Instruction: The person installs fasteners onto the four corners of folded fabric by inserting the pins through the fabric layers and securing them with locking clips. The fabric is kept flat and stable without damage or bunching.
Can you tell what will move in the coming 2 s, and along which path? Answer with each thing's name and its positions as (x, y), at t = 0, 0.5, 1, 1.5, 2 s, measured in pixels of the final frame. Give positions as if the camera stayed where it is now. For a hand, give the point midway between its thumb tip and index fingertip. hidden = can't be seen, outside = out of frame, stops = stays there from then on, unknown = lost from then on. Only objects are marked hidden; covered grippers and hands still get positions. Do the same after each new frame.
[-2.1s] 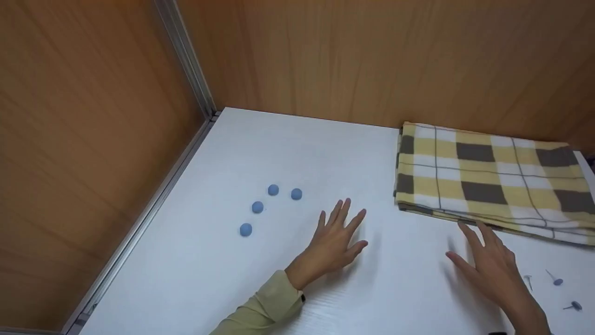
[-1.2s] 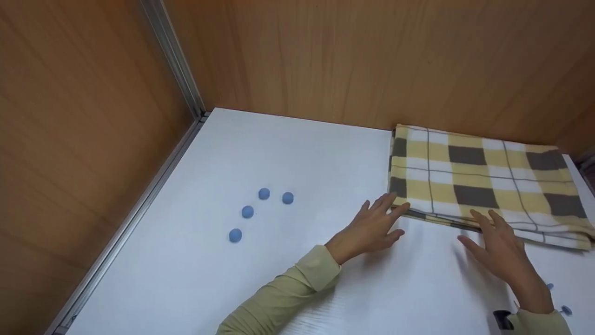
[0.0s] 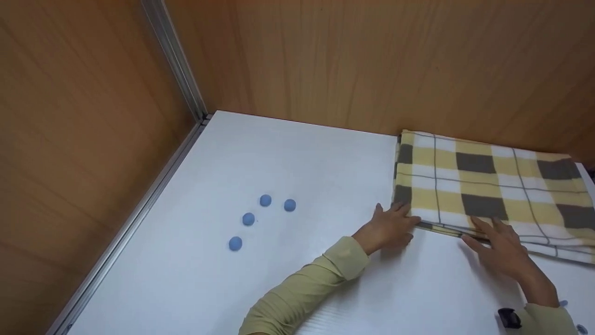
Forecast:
yellow plaid folded fabric: (495, 194) (496, 195) (504, 198) (514, 199) (514, 198)
right hand: (465, 226) (462, 228) (467, 231) (483, 236) (538, 242)

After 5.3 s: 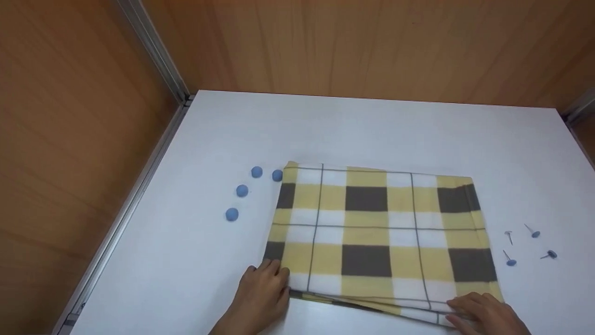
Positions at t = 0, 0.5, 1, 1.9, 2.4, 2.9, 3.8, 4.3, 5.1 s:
left hand: (282, 285) (307, 288) (384, 309) outside outside (494, 329) (486, 312) (497, 277) (479, 241)
right hand: (440, 311) (446, 300) (486, 273) (505, 263) (499, 257) (500, 261) (507, 261) (508, 261) (509, 253)

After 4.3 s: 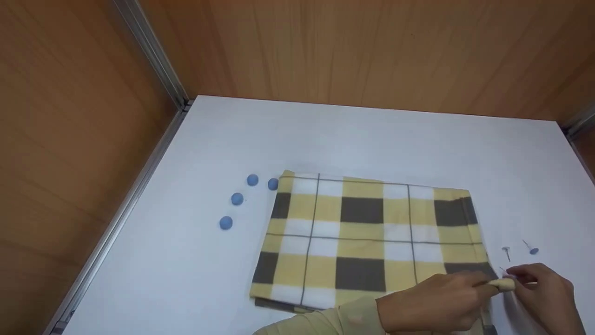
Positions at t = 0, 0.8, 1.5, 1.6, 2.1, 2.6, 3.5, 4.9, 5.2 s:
blue-headed fastener pin: (507, 274) (509, 269) (493, 261) (489, 259) (473, 253) (468, 251) (460, 250) (463, 240) (465, 240)
left hand: (492, 297) (474, 259) (458, 242) (458, 243) (459, 244) (456, 243) (455, 248) (450, 234) (450, 233)
right hand: (505, 278) (505, 271) (488, 262) (483, 260) (468, 254) (465, 254) (460, 251) (460, 242) (462, 240)

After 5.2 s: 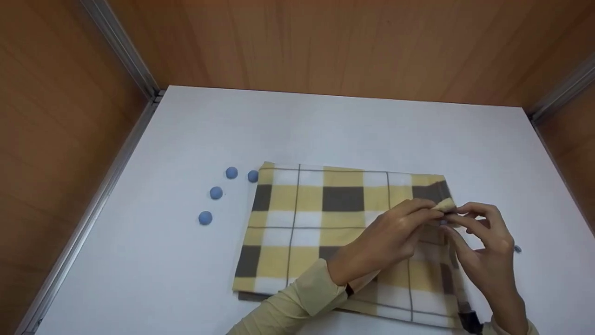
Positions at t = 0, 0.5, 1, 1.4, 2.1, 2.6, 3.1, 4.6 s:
blue-headed fastener pin: (443, 223) (442, 223) (449, 228) (452, 231) (448, 235) (445, 232) hidden hidden
left hand: (428, 217) (429, 217) (438, 222) (441, 225) (439, 222) (435, 223) (431, 226) (393, 218)
right hand: (440, 224) (440, 223) (447, 231) (450, 234) (442, 236) (441, 234) (442, 230) (441, 225)

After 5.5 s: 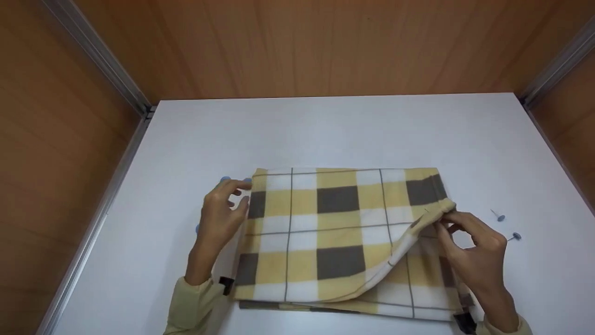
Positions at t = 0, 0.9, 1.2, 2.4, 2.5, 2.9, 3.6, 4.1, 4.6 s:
round blue locking clip: (198, 229) (201, 230) (200, 232) (315, 197) (327, 196) (363, 201) (406, 206) (413, 208) (415, 209)
left hand: (246, 193) (200, 231) (199, 231) (316, 198) (329, 198) (366, 203) (408, 209) (416, 211) (418, 211)

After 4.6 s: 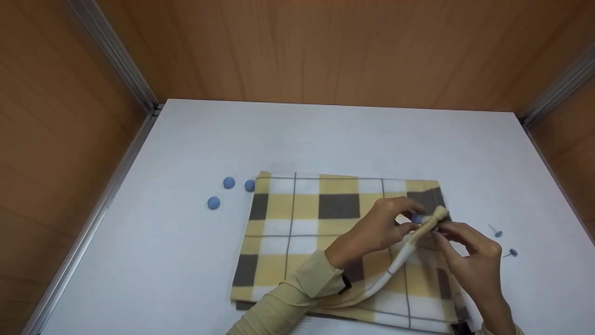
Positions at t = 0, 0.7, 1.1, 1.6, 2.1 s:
blue-headed fastener pin: (434, 230) (432, 228) (430, 226) (431, 227) (423, 220)

